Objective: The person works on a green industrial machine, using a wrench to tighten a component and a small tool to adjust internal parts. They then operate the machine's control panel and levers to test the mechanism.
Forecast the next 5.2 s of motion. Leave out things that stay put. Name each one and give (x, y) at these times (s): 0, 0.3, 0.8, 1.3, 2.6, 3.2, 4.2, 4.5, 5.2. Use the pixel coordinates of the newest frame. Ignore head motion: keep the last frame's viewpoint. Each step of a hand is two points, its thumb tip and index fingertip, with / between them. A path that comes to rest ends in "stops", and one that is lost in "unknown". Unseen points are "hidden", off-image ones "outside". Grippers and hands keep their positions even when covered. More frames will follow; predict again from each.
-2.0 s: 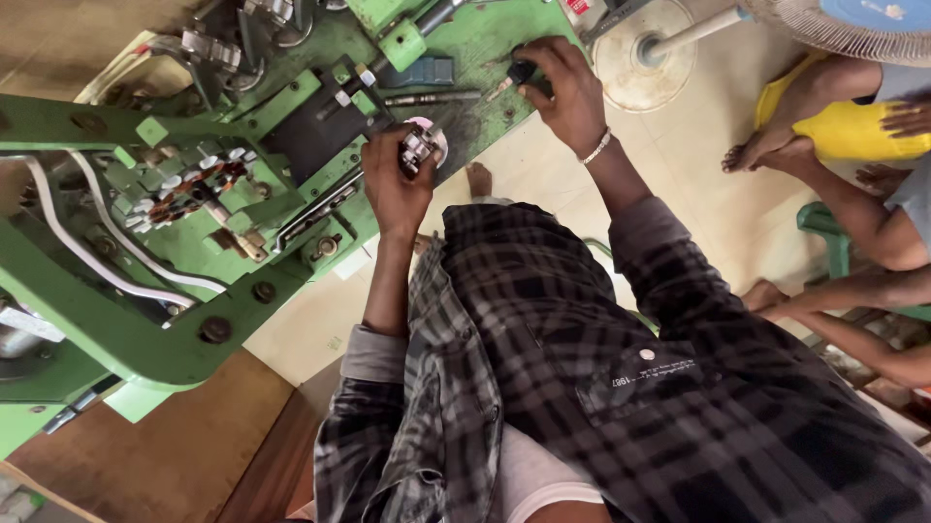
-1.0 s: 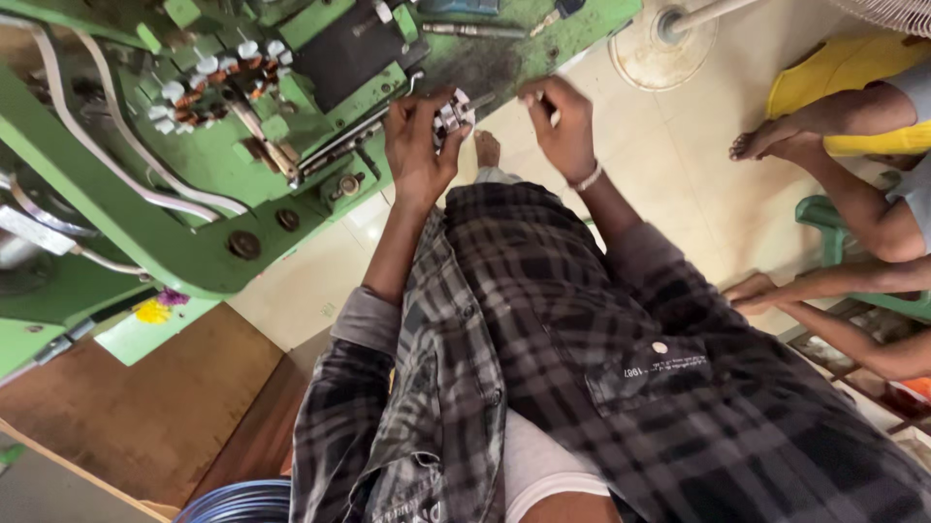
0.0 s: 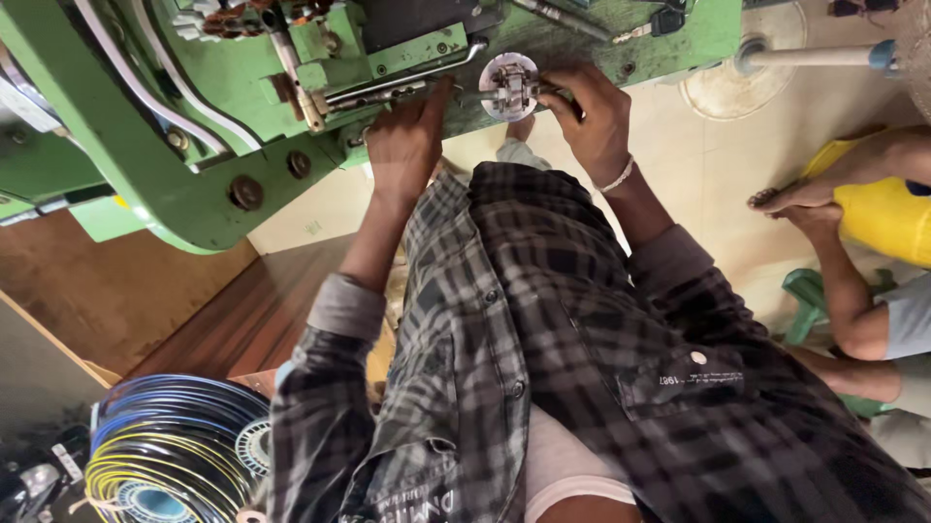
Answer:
round metal die assembly: (509, 87) (509, 87) (509, 87) (509, 87) (519, 80) (520, 70) (518, 102) (502, 100) (501, 97)
small hex key: (557, 94) (617, 85) (548, 148) hidden (559, 136) hidden (564, 84) (572, 76) (545, 77)
left hand: (426, 113)/(443, 81) (431, 97)/(432, 85) (436, 108)/(432, 90) (482, 163)/(482, 155) (509, 111)/(516, 55) (527, 98)/(516, 50) (520, 148)/(533, 72) (510, 135)/(517, 81) (506, 128)/(509, 79)
right hand: (538, 93)/(549, 75) (611, 75)/(604, 71) (530, 146)/(525, 140) (523, 147)/(502, 147) (537, 93)/(530, 108) (531, 93)/(532, 90) (567, 73)/(570, 82) (585, 91)/(585, 51) (566, 80)/(563, 120)

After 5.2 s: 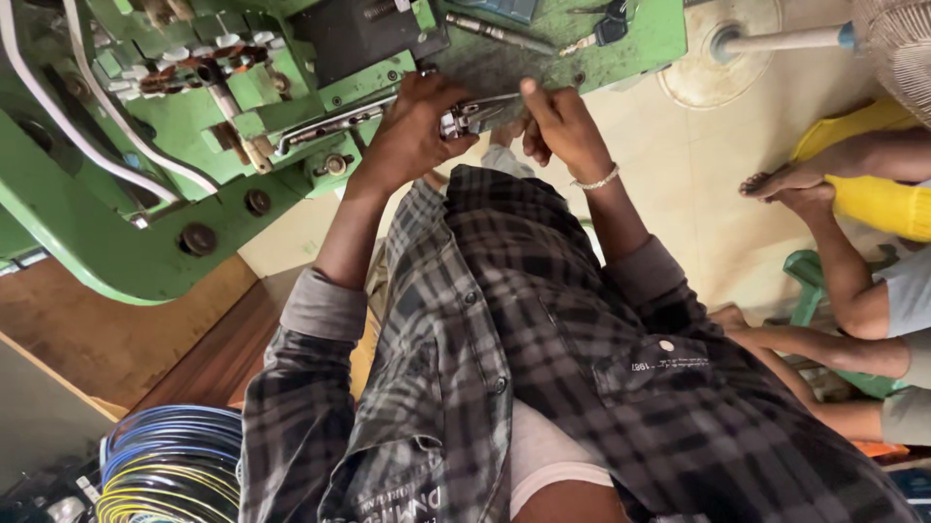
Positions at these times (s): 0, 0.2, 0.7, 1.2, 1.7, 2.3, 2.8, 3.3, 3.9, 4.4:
round metal die assembly: (458, 119) (465, 134) (453, 107) (452, 100) (448, 100) (452, 108) (446, 88) (446, 88) hidden hidden
small hex key: (496, 99) (502, 107) (514, 67) (508, 44) (508, 44) (508, 44) (508, 44) hidden hidden hidden
tiny thin shim: hidden hidden hidden hidden hidden hidden (559, 26) (486, 166) (536, 171) (486, 169)
left hand: (468, 147)/(466, 101) (475, 154)/(474, 107) (459, 88)/(459, 64) (462, 78)/(459, 61) (459, 72)/(450, 59) (440, 116)/(445, 98) (443, 188)/(446, 173) (481, 174)/(472, 165) (524, 198)/(532, 169) (474, 184)/(468, 155)
right hand: (522, 98)/(524, 135) (508, 102)/(516, 104) (522, 72)/(531, 48) (471, 100)/(473, 114) (475, 97)/(471, 102) outside (561, 30)/(557, 32) (500, 166)/(488, 163) (551, 173)/(555, 173) (493, 155)/(509, 151)

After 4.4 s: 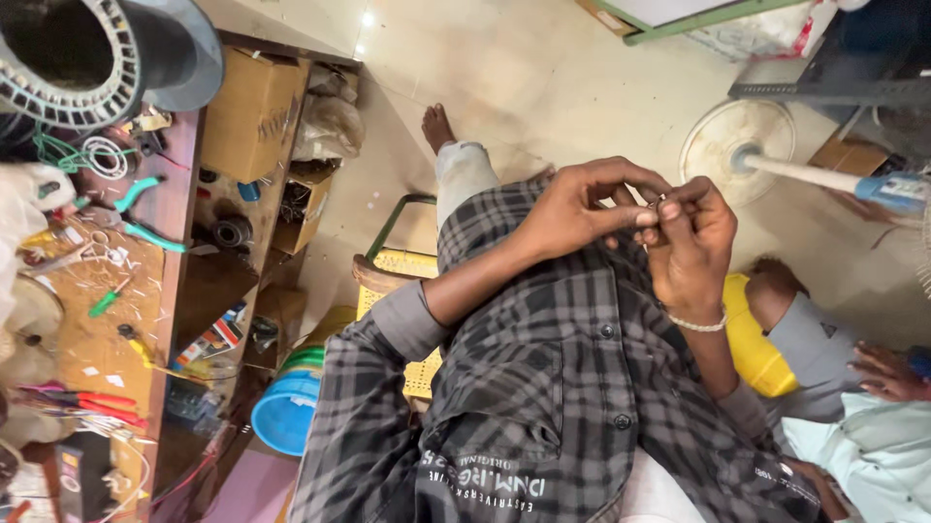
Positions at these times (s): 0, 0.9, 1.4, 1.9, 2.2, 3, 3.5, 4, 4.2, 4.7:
tiny thin shim: (656, 206) (585, 147) (603, 160) (594, 147) (591, 140) (561, 164) (538, 224) (590, 267) (601, 280) (638, 264)
left hand: (649, 215)/(664, 186) (574, 159)/(573, 143) (593, 166)/(582, 148) (596, 148)/(590, 134) (586, 145)/(583, 135) (556, 169)/(554, 157) (536, 224)/(533, 221) (587, 274)/(581, 269) (597, 285)/(593, 277) (630, 261)/(628, 257)
right hand: (669, 200)/(674, 205) (593, 141)/(597, 134) (604, 158)/(619, 146) (600, 145)/(612, 138) (595, 138)/(607, 134) (554, 161)/(562, 167) (545, 231)/(546, 224) (602, 272)/(594, 258) (611, 287)/(602, 269) (648, 285)/(659, 265)

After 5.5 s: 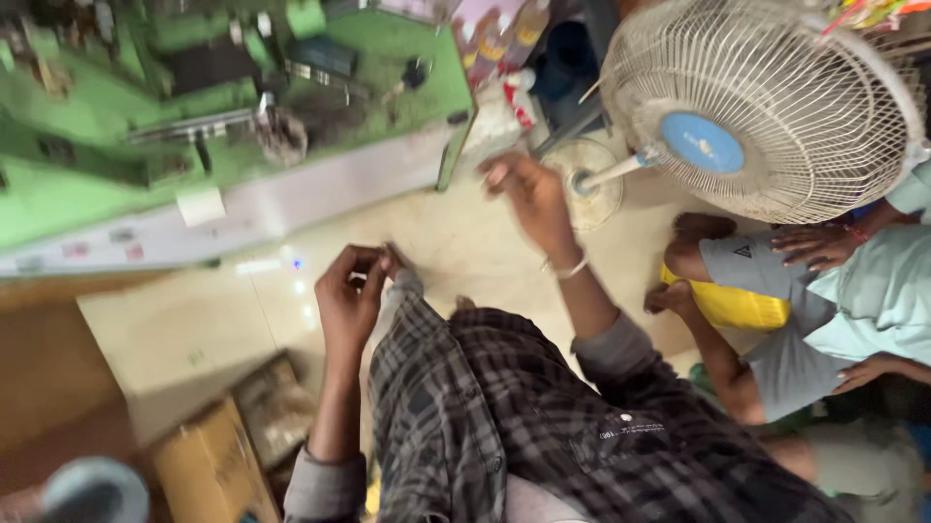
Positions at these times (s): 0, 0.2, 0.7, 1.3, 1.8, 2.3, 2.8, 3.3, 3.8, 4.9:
blue printed card package: hidden hidden outside outside (354, 66) (366, 99) outside hidden hidden hidden
small blue and grey card scrap: hidden hidden hidden hidden hidden hidden (470, 69) (235, 145) (207, 167) (250, 186)
left hand: (384, 259)/(380, 260) (330, 144)/(328, 141) (305, 124)/(301, 122) (304, 138)/(305, 127) (314, 34)/outside (357, 58)/(359, 42) outside (227, 151)/(226, 125) (186, 160)/(174, 152) (238, 189)/(241, 185)
right hand: (493, 172)/(487, 171) outside outside outside (388, 53)/(374, 17) (392, 43)/(395, 40) (487, 52)/(475, 55) (254, 139)/(240, 130) (237, 164)/(234, 160) (256, 182)/(253, 167)

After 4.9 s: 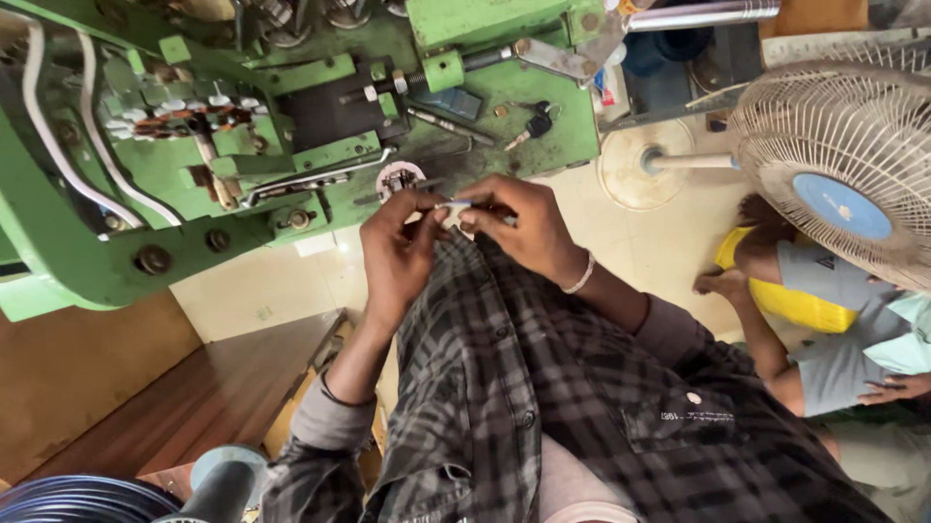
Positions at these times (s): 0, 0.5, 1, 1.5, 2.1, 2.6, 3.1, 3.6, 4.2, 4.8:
small blue and grey card scrap: (457, 211) (461, 217) (455, 227) (464, 214) (455, 204) (432, 255) (440, 196) (441, 191) (446, 188) (432, 195)
left hand: (442, 210)/(444, 205) (461, 228)/(457, 212) (458, 237)/(453, 218) (458, 222)/(453, 209) (452, 214)/(446, 209) (424, 254)/(419, 252) (427, 196)/(419, 183) (440, 203)/(436, 187) (443, 201)/(434, 177) (434, 210)/(425, 192)
right hand: (466, 211)/(467, 194) (483, 218)/(478, 216) (478, 227)/(477, 224) (477, 228)/(471, 203) (462, 205)/(460, 201) (447, 247)/(444, 248) (454, 198)/(454, 195) (454, 195)/(458, 184) (456, 193)/(469, 187) (445, 208)/(447, 199)

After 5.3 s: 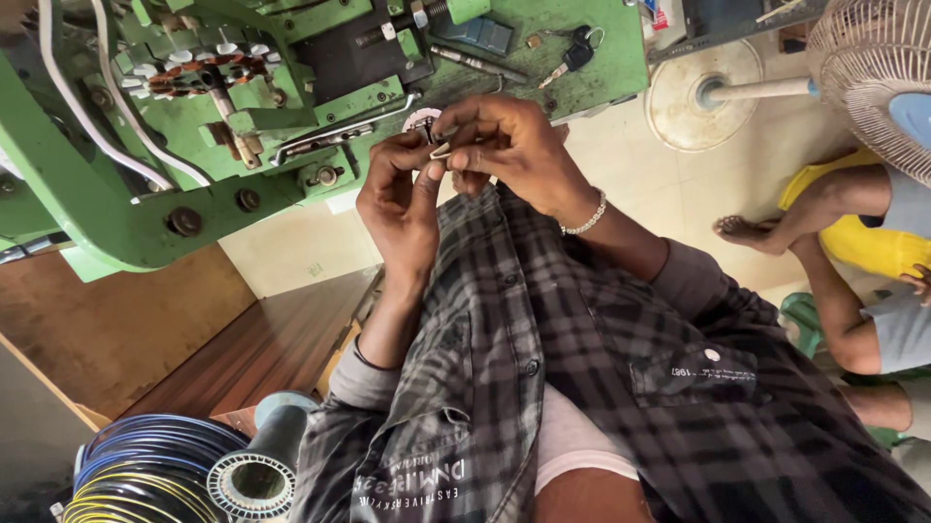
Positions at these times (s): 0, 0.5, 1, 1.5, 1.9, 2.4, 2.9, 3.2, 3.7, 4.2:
round metal die assembly: (425, 128) (425, 128) (425, 128) (425, 128) (425, 128) (425, 128) (425, 134) (423, 142) (445, 152) (441, 154)
small blue and grey card scrap: (439, 151) (452, 158) (450, 155) (457, 155) (460, 168) (494, 157) (481, 150) (475, 146) (467, 142) (457, 146)
left hand: (436, 164)/(429, 157) (454, 164)/(445, 164) (446, 158)/(445, 148) (456, 160)/(451, 157) (456, 165)/(450, 161) (412, 167)/(399, 153) (436, 164)/(420, 121) (436, 151)/(413, 124) (447, 107)/(434, 93) (439, 123)/(437, 123)
right hand: (451, 158)/(441, 134) (459, 158)/(469, 151) (464, 166)/(464, 146) (470, 158)/(467, 151) (470, 177)/(468, 152) (506, 159)/(514, 154) (611, 287)/(593, 287) (543, 152)/(529, 158) (466, 139)/(467, 143) (464, 145)/(459, 143)

